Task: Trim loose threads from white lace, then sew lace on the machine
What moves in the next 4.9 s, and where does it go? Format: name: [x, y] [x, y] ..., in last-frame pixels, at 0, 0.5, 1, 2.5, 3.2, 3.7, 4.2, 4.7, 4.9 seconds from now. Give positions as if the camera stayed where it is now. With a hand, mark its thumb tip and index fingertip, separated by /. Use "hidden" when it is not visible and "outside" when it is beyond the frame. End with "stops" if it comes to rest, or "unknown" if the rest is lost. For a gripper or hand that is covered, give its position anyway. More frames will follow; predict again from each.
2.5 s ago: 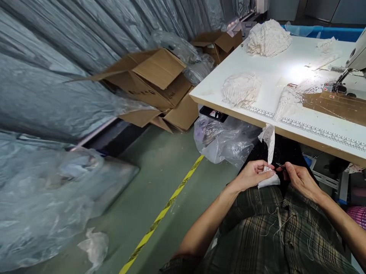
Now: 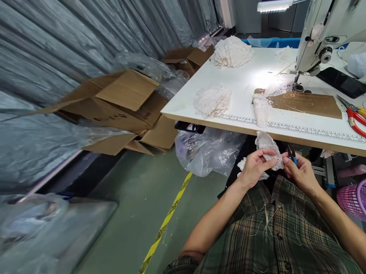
blue-handled thread snips: [292, 156] [297, 165] [292, 159] [272, 170] [264, 166] [284, 155] [270, 189] [274, 183] [276, 167]
white lace piece: [269, 149] [274, 144] [275, 145] hidden hidden hidden hidden hidden hidden
white lace piece: [261, 109] [261, 109] [261, 109] [269, 187] [257, 185] [256, 170] hidden hidden hidden
white lace piece: hidden hidden hidden [258, 135] [258, 135] [258, 135] [245, 180] [248, 194] [247, 183]
left hand: [280, 160]/[274, 156] [290, 153]/[276, 146] [291, 155]/[275, 146] [266, 171]/[265, 170] [263, 167]/[261, 169] [251, 160]/[252, 153] [247, 155]/[260, 145] [259, 175]/[259, 172] [253, 167]/[255, 170]
right hand: [279, 157]/[279, 160] [305, 157]/[284, 165] [294, 156]/[286, 171] [272, 171]/[269, 177] [263, 164]/[272, 176] [270, 154]/[273, 147] [255, 191]/[262, 200] [263, 186]/[264, 189] [264, 166]/[265, 166]

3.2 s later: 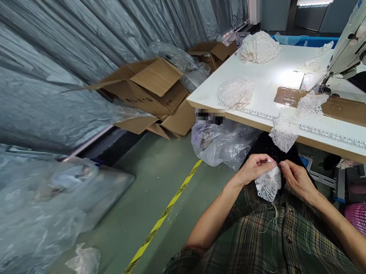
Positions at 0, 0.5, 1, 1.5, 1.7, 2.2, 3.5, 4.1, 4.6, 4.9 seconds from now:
blue-handled thread snips: [279, 165] [301, 158] [285, 188] [288, 183] [292, 168] [279, 162] [267, 165] [272, 160] [284, 163] [279, 170]
white lace piece: [268, 183] [266, 169] hidden hidden hidden hidden hidden hidden hidden hidden
white lace piece: [284, 130] [284, 130] [267, 173] [267, 188] [266, 177] [262, 180] [259, 183] [260, 181] [263, 184] [262, 181]
left hand: [280, 165]/[275, 168] [263, 158]/[264, 151] [266, 151]/[277, 144] [275, 172]/[273, 170] [270, 164]/[268, 167] [269, 165]/[265, 170] [267, 169]/[263, 173] [268, 169]/[266, 171] [272, 174]/[269, 176] [270, 166]/[269, 167]
right hand: [280, 162]/[285, 176] [287, 154]/[289, 148] [269, 187]/[274, 198] [277, 184]/[276, 188] [280, 165]/[280, 165] [269, 160]/[270, 166] [266, 163]/[273, 175] [271, 161]/[270, 169] [275, 164]/[276, 166] [268, 174]/[272, 174]

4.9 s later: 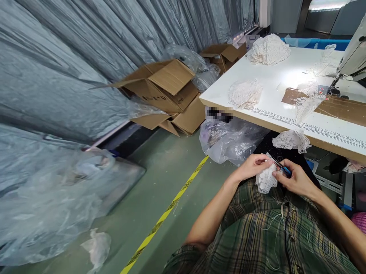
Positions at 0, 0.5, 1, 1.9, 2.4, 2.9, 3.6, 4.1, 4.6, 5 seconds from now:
blue-handled thread snips: [284, 168] [301, 164] [294, 175] [282, 162] [283, 161] [302, 166] [305, 166] [302, 167] [297, 171] [295, 168]
white lace piece: [292, 141] [294, 139] [279, 167] [272, 173] [271, 175] [283, 168] [288, 169] [292, 161] [291, 158] [290, 158]
left hand: [275, 164]/[273, 165] [280, 142]/[276, 141] [280, 164]/[284, 148] [282, 165]/[278, 168] [279, 161]/[275, 163] [265, 154]/[265, 157] [274, 163]/[270, 161] [292, 161]/[278, 140] stops
right hand: [272, 171]/[276, 172] [289, 160]/[292, 166] [281, 172]/[277, 175] [283, 159]/[280, 171] [284, 159]/[284, 171] [288, 166]/[290, 171] [293, 162]/[292, 173] [299, 164]/[286, 175] [301, 163]/[291, 181] [298, 162]/[291, 177]

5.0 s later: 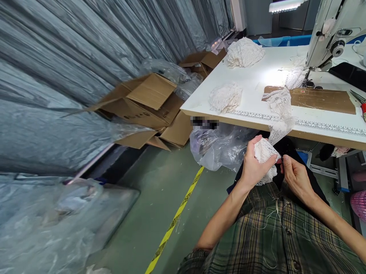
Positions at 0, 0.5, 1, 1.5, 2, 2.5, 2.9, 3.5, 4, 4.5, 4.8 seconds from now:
blue-handled thread snips: [283, 161] [282, 160] [282, 159] [284, 157] [296, 150] [302, 150] [301, 151] [296, 153] [294, 154] [299, 154] [298, 155]
white lace piece: [266, 154] [267, 155] [267, 154] [267, 152] [274, 156] [275, 157] [275, 158] [270, 160] [269, 161] [274, 161] [273, 160]
left hand: [276, 156]/[261, 137] [277, 156]/[263, 138] [277, 156]/[263, 137] [277, 154]/[263, 138] [268, 151]/[265, 148] [267, 151]/[259, 145] [268, 151]/[259, 145] [262, 151]/[256, 145] [261, 153]/[259, 153] [259, 166]/[264, 167] [258, 164]/[262, 167]
right hand: [283, 156]/[281, 171] [284, 155]/[278, 168] [281, 153]/[279, 167] [288, 149]/[281, 166] [284, 148]/[287, 155] [290, 148]/[291, 153] [291, 147]/[291, 154] [284, 150]/[287, 153] [284, 152]/[284, 154] [290, 155]/[289, 157] [287, 157]/[288, 156]

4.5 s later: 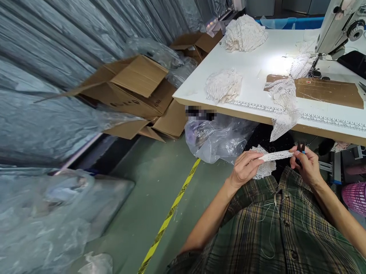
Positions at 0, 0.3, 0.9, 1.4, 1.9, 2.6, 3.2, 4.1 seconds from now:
blue-handled thread snips: [301, 150] [300, 151] [296, 153] [286, 163] [295, 156] [272, 160] [271, 158] [288, 169]
white lace piece: [276, 156] [274, 156] [272, 156] [260, 165] [251, 155] hidden hidden hidden
white lace piece: [284, 124] [284, 124] [284, 124] [284, 124] [283, 147] [261, 167] [261, 168] hidden
white lace piece: [283, 91] [283, 91] [283, 91] [283, 91] [283, 91] [283, 91] [283, 91] [266, 165]
left hand: [259, 160]/[264, 163] [258, 159]/[263, 162] [256, 158]/[259, 160] [267, 146]/[265, 138] [281, 167]/[279, 166] [267, 159]/[268, 160] [267, 157]/[267, 161] [269, 147]/[275, 133]
right hand: [292, 150]/[290, 152] [288, 153]/[289, 151] [284, 156]/[286, 154] [274, 161]/[276, 164] [283, 151]/[283, 152] [277, 158]/[277, 172] [272, 159]/[275, 170] [274, 166]/[274, 173]

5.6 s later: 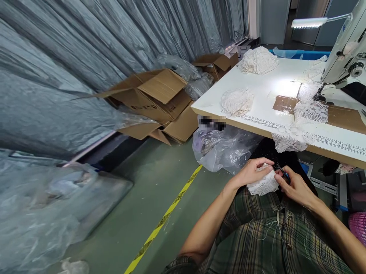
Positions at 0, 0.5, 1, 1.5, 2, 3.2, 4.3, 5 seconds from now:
blue-handled thread snips: [283, 173] [304, 175] [296, 169] [289, 192] [280, 169] [276, 169] [278, 167] [300, 167]
white lace piece: [292, 140] [291, 146] [271, 172] [264, 189] [270, 183] [263, 180] stops
white lace piece: [311, 113] [311, 113] [311, 113] [311, 113] [311, 113] [311, 113] [311, 113] [294, 144]
left hand: [273, 168]/[273, 164] [287, 161]/[284, 163] [260, 185]/[265, 182] [276, 181]/[278, 169] [277, 170]/[274, 167] [271, 167]/[268, 170] [219, 115]/[223, 119] [279, 158]/[275, 163]
right hand: [275, 173]/[277, 177] [293, 171]/[290, 175] [282, 166]/[278, 167] [273, 191]/[269, 189] [286, 165]/[283, 182] [269, 171]/[274, 179] [268, 166]/[272, 173] [286, 164]/[285, 166]

